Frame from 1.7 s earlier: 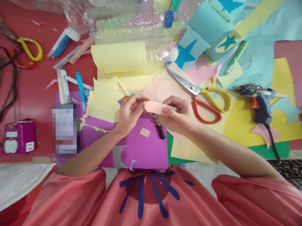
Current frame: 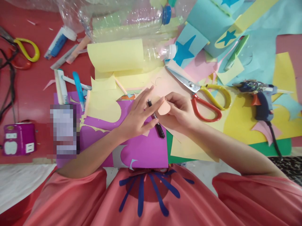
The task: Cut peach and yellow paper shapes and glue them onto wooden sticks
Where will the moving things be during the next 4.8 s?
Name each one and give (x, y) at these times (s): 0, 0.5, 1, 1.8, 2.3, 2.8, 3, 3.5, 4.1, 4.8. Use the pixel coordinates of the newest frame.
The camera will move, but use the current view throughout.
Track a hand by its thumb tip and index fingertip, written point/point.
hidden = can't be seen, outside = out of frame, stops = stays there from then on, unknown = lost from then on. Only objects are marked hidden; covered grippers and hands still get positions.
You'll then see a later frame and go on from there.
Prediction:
small folded peach paper cutout: (164, 107) (167, 108) (165, 106) (170, 105) (170, 105) (169, 105) (168, 106) (167, 107) (157, 112) (155, 109)
left hand: (153, 121)/(160, 100) (154, 124)/(160, 99) (154, 122)/(158, 97) (154, 123)/(159, 97) (154, 122)/(159, 99) (153, 122)/(159, 99) (153, 122)/(158, 99) (155, 124)/(159, 99) (145, 110)/(145, 109) (147, 109)/(141, 108)
right hand: (156, 101)/(157, 106) (155, 103)/(156, 104) (153, 106)/(153, 103) (156, 104)/(158, 105) (156, 106)/(158, 106) (156, 104)/(156, 104) (155, 107)/(154, 105) (154, 106)/(154, 104) (149, 112)/(147, 112) (152, 108)/(153, 107)

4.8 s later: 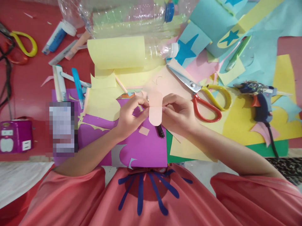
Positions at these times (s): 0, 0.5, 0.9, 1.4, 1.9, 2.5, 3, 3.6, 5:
small folded peach paper cutout: (155, 109) (156, 110) (154, 103) (152, 103) (156, 107) (156, 105) (155, 106) (156, 104) (157, 106)
left hand: (147, 108)/(141, 107) (147, 112)/(149, 103) (148, 110)/(150, 106) (145, 106)/(148, 104) (147, 106)/(148, 102) (146, 104)/(144, 101) (147, 105)/(144, 100) (146, 104)/(138, 102) (149, 105)/(145, 102)
right hand: (152, 107)/(154, 107) (152, 108)/(154, 109) (153, 108)/(153, 109) (150, 114)/(150, 107) (152, 106)/(152, 107) (151, 105)/(152, 105) (152, 103)/(153, 109) stops

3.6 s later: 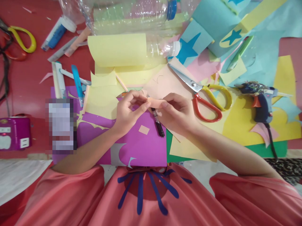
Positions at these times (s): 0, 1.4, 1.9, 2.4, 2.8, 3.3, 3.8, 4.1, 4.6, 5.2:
left hand: (147, 102)/(138, 100) (149, 104)/(146, 101) (147, 104)/(144, 104) (146, 104)/(145, 104) (148, 106)/(147, 100) (147, 102)/(142, 99) (147, 103)/(144, 101) (147, 104)/(144, 101) (148, 104)/(144, 103) (147, 102)/(142, 102)
right hand: (154, 102)/(154, 106) (152, 101)/(153, 106) (153, 102)/(153, 108) (153, 103)/(156, 110) (154, 100)/(157, 106) (154, 103)/(157, 105) (154, 101)/(155, 108) (154, 101)/(156, 109) (154, 102)/(159, 110) (154, 100)/(157, 104)

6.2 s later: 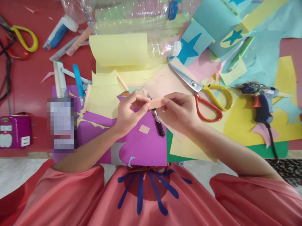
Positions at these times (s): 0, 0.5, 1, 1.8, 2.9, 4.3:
small folded peach paper cutout: (157, 103) (156, 105) (156, 105) (158, 102) (158, 104) (108, 84)
left hand: (145, 102)/(144, 101) (147, 101)/(142, 102) (147, 100)/(140, 101) (149, 104)/(143, 96) (148, 107)/(149, 94) (135, 103)/(145, 102)
right hand: (154, 99)/(154, 103) (155, 99)/(156, 107) (155, 99)/(157, 108) (157, 96)/(159, 106) (157, 97)/(159, 107) (145, 117)/(139, 117)

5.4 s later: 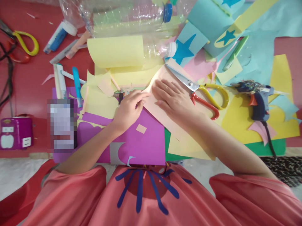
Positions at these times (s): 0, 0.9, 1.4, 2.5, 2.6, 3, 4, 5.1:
large peach paper sheet: (168, 97) (156, 112) (155, 117) stops
left hand: (136, 99)/(144, 95) (119, 96)/(129, 83) (134, 110)/(146, 100) (152, 127)/(154, 110) (152, 127)/(154, 110) (152, 127)/(154, 110) (152, 127)/(153, 110) (152, 126)/(152, 107)
right hand: (149, 100)/(144, 87) (168, 85)/(160, 73) (156, 98)/(148, 86) (163, 109)/(154, 107) (162, 110)/(153, 107) (162, 110)/(153, 108) (159, 113)/(153, 111) (155, 121)/(154, 118)

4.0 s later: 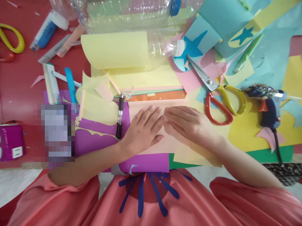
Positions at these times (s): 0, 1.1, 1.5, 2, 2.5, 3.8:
left hand: (155, 132)/(157, 115) (155, 132)/(156, 111) (155, 131)/(156, 111) (156, 131)/(156, 111) (153, 126)/(154, 111) (141, 124)/(142, 108)
right hand: (164, 119)/(157, 116) (159, 127)/(158, 123) (161, 125)/(160, 124) (164, 121)/(158, 120) (156, 113)/(151, 102) (173, 111)/(174, 97)

